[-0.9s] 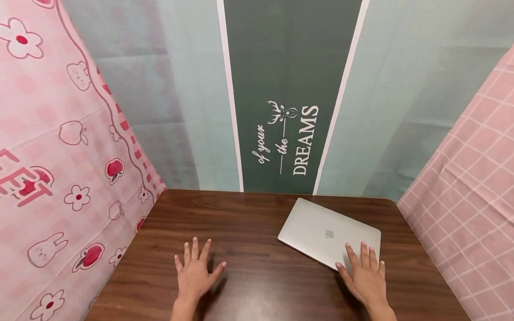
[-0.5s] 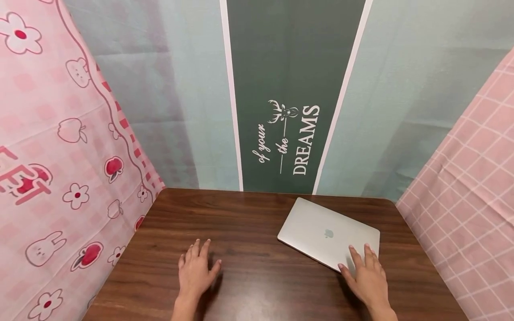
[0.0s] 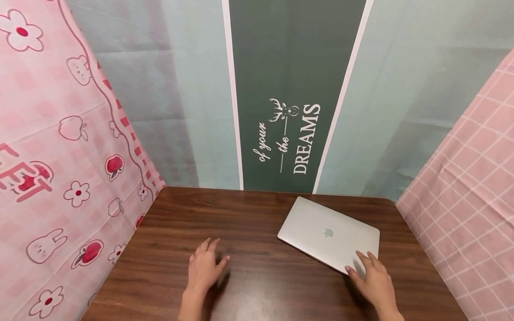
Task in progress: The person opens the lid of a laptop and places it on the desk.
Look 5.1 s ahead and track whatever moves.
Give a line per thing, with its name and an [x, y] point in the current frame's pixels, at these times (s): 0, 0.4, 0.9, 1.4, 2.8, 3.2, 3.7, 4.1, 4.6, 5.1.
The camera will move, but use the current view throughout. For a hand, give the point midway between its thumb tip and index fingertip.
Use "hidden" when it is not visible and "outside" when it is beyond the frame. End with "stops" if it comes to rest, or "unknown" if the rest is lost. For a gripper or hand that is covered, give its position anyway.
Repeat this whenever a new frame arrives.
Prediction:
left hand: [226, 252] [238, 251] [256, 249] [270, 247] [289, 236] [291, 235] [296, 237] [294, 238] [291, 242] [287, 247]
right hand: [359, 264] [365, 267] [371, 267] [381, 264] [374, 273] [376, 274] [372, 273] [370, 273] stops

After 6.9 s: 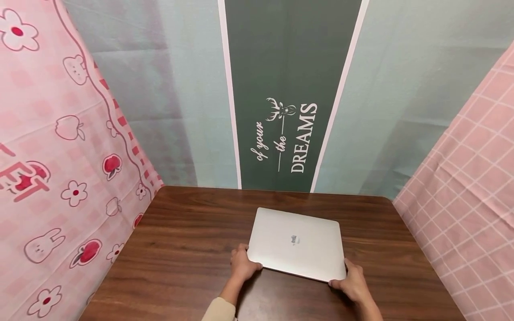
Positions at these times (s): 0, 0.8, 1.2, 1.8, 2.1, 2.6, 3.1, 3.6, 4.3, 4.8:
silver Apple laptop: [296, 241] [288, 242] [283, 244] [278, 246] stops
left hand: [260, 260] [252, 264] [247, 270] [240, 274] [239, 274] stops

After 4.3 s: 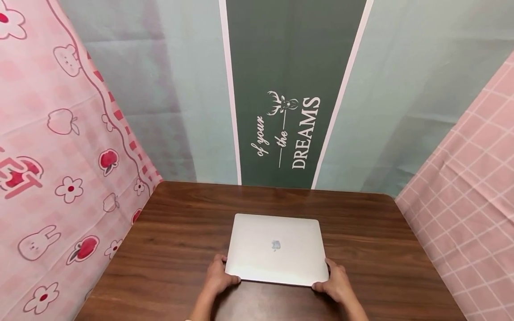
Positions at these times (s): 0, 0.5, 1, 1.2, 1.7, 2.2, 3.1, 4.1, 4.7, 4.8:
right hand: [327, 277] [324, 265] [300, 269] [294, 272] [282, 275] [278, 277] stops

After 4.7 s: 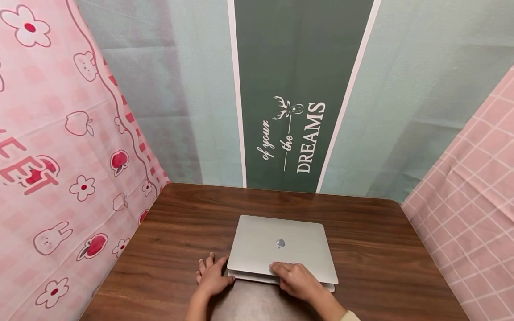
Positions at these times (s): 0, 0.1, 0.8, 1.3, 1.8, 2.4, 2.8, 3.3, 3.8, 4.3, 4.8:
right hand: [282, 278] [282, 278] [283, 274] [285, 268] [286, 262] [286, 256] [287, 246] [288, 241] [290, 238] [289, 235] [289, 226]

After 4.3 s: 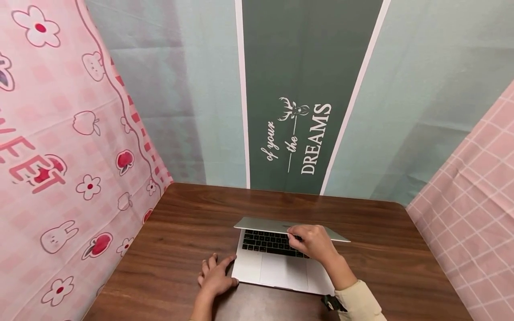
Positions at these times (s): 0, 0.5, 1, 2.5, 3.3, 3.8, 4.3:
silver Apple laptop: [287, 247] [287, 245] [287, 243] [287, 237] [288, 235] [289, 233] [288, 230]
right hand: [294, 237] [294, 227] [293, 215] [293, 195] [294, 186] [294, 181] [294, 176]

